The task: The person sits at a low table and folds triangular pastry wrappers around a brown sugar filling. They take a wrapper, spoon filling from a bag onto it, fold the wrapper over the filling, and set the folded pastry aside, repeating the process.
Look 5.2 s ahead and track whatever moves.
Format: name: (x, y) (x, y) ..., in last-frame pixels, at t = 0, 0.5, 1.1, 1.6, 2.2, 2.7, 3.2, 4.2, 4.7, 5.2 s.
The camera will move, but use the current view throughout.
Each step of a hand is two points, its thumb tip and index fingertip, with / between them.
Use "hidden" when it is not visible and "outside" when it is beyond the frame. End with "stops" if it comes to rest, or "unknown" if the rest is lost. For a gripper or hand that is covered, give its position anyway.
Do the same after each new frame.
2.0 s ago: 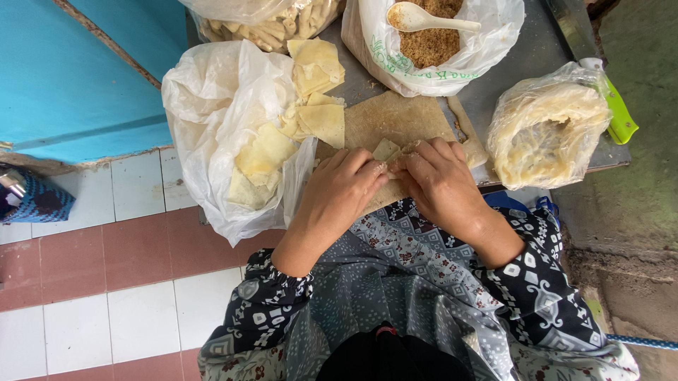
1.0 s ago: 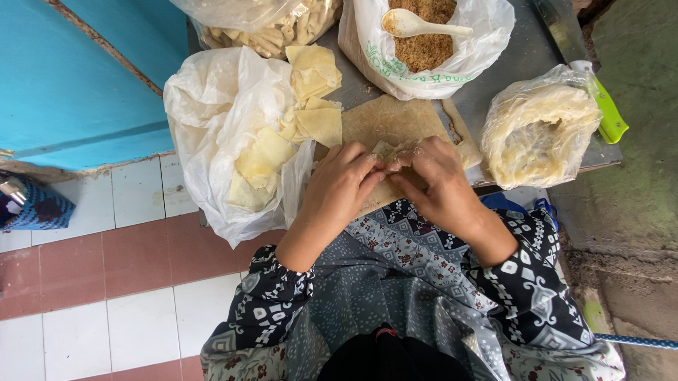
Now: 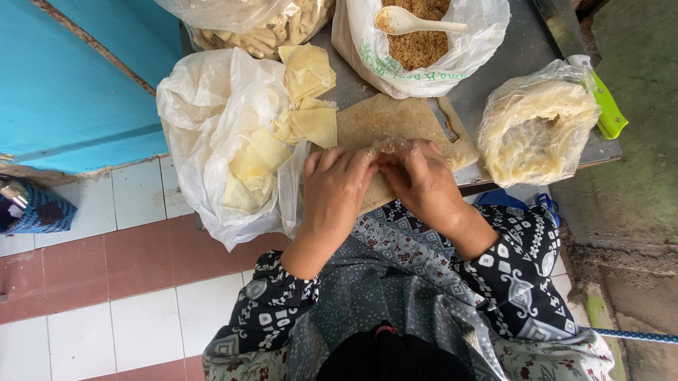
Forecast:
small rolled pastry wrapper: (378, 162) hidden hidden (368, 147) (363, 132) (333, 130) hidden hidden hidden hidden
pale triangular pastry wrapper: (316, 126) (316, 126) (316, 126) (316, 126) (316, 126) (316, 126) (316, 126) (316, 128) (286, 143) (332, 150)
left hand: (372, 169)/(371, 149) (376, 185)/(365, 153) (372, 175)/(365, 139) (315, 192)/(289, 129) (269, 195)/(230, 139) (245, 189)/(204, 139) (221, 183)/(181, 142) (305, 138)/(311, 132) (271, 150)/(276, 148) (311, 163)/(302, 147)
right hand: (384, 170)/(385, 146) (387, 178)/(384, 149) (392, 186)/(390, 133) (392, 178)/(371, 116) (399, 168)/(377, 104) (341, 123)/(317, 70) outside (339, 132)/(335, 121) (303, 119)/(292, 101) (340, 136)/(329, 128)

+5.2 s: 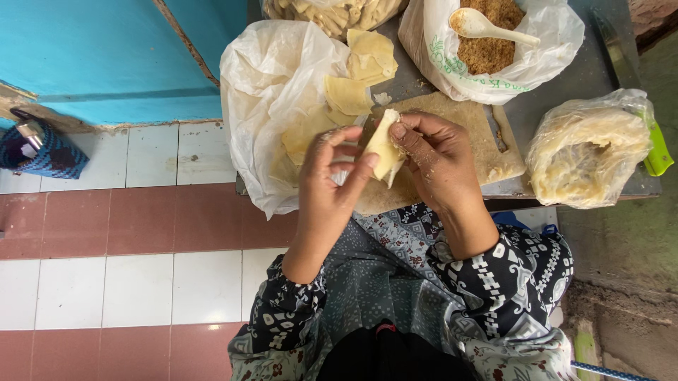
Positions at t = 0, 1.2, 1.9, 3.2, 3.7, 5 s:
pale triangular pastry wrapper: (382, 146) (387, 151) (373, 156) (381, 157) (380, 167) (366, 184)
left hand: (365, 154)/(358, 137) (384, 173)/(378, 149) (365, 163)/(366, 151) (364, 169)/(383, 164) (381, 182)/(388, 179) (355, 202)/(356, 173)
right hand: (399, 133)/(388, 124) (395, 175)/(399, 149) (387, 176)/(385, 162) (399, 189)/(397, 168) (401, 190)/(404, 172) (412, 172)/(404, 167)

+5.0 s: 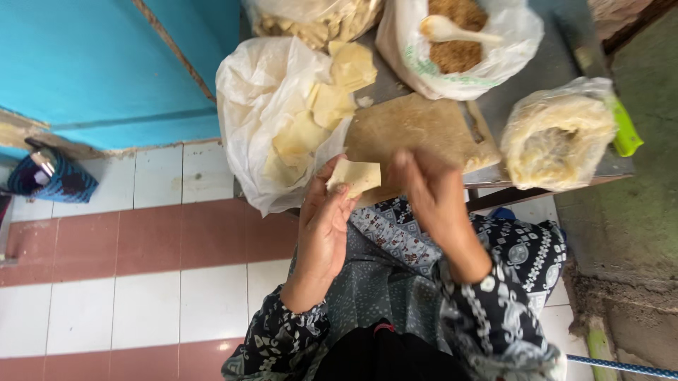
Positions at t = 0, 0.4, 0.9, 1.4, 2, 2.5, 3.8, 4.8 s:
pale triangular pastry wrapper: (355, 177) (424, 208) (416, 144) (416, 144) (419, 141) (424, 160) (402, 165) (406, 163)
white plastic spoon: (457, 33) (457, 33) (457, 33) (457, 33) (457, 33) (457, 33) (457, 33) (473, 41)
left hand: (342, 190)/(343, 165) (426, 215)/(420, 202) (395, 151)/(388, 162) (392, 151)/(380, 149) (406, 149)/(398, 143) (408, 151)/(408, 123) (383, 159)/(377, 155) (379, 158)/(375, 160)
right hand: (394, 160)/(387, 158) (458, 215)/(462, 205) (511, 147)/(509, 122) (526, 175)/(524, 163) (572, 176)/(542, 169) (522, 166)/(503, 147) (441, 166)/(404, 134) (504, 40)/(507, 34)

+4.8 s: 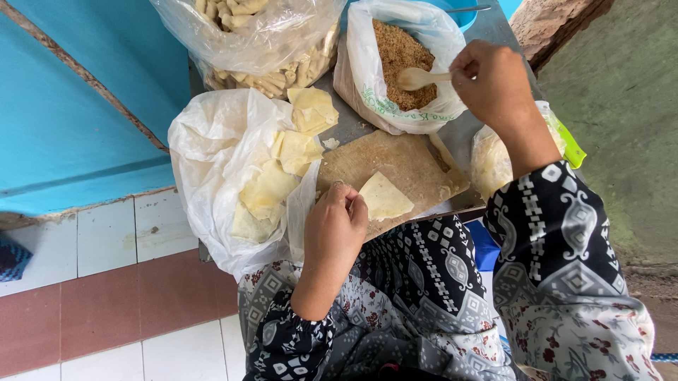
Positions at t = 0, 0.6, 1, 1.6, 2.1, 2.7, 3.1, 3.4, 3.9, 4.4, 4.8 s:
pale triangular pastry wrapper: (383, 198) (376, 200) (377, 200) (374, 199) (376, 199) (382, 203) (378, 201) (374, 200) (370, 192) (376, 200) (374, 198)
white plastic spoon: (428, 77) (436, 80) (449, 94) (406, 203) (408, 199) (402, 90) stops
left hand: (357, 197)/(352, 200) (351, 202)/(349, 190) (351, 203)/(345, 185) (351, 210)/(341, 176) (363, 209)/(347, 174) (368, 215)/(358, 198) (370, 215)/(362, 205) (370, 215)/(361, 203) (369, 216)/(369, 197) (368, 217)/(365, 210) (376, 226)/(369, 216)
right hand: (455, 74)/(457, 69) (471, 69)/(465, 73) (491, 87)/(484, 89) (448, 203)/(444, 197) (453, 196)/(449, 191) (440, 96)/(451, 81) (400, 201)/(407, 197) (394, 196)/(392, 188) (375, 201)/(385, 181) (396, 221)/(389, 206) (388, 214)/(393, 198)

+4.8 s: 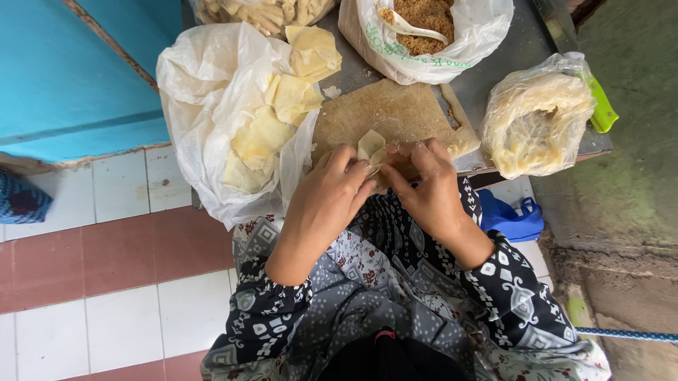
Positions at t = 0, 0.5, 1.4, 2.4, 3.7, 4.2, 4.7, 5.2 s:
pale triangular pastry wrapper: (372, 152) (376, 147) (374, 147) (371, 146) (369, 126) (335, 124) hidden hidden
left hand: (370, 182)/(363, 170) (370, 160)/(358, 154) (367, 154)/(357, 151) (368, 175)/(356, 146) (246, 105)/(204, 55) (129, 105)/(96, 74) (112, 99)/(80, 76) (274, 93)/(230, 52)
right hand: (385, 171)/(392, 153) (381, 168)/(389, 164) (384, 161)/(391, 149) (381, 173)/(378, 142) (401, 150)/(398, 92) (354, 122)/(335, 52) outside (294, 60)/(289, 17)

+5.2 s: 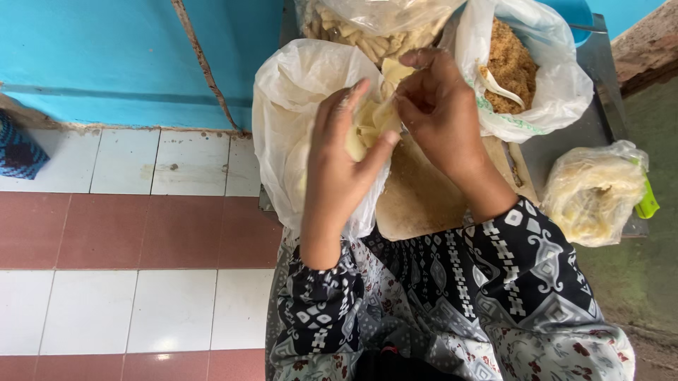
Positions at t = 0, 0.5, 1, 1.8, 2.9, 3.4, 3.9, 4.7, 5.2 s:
pale triangular pastry wrapper: (388, 106) (449, 179) (465, 211) (442, 209) (441, 199) (434, 197) (434, 191) (447, 191) (448, 190)
white plastic spoon: (499, 89) (499, 89) (499, 89) (499, 89) (499, 89) (499, 89) (499, 89) (486, 91) (522, 82)
left hand: (391, 136)/(363, 91) (437, 175)/(440, 173) (453, 206)/(456, 201) (454, 201)/(443, 194) (419, 201)/(410, 196) (420, 189)/(413, 189) (424, 195)/(417, 190) (425, 195)/(425, 180) (428, 193)/(428, 180)
right hand: (397, 104)/(407, 68) (470, 189)/(491, 141) (490, 207)/(508, 163) (578, 242)/(579, 226) (533, 255)/(515, 234) (455, 205)/(436, 174) (460, 202)/(439, 173) (503, 104)/(503, 90) (551, 75)/(551, 76)

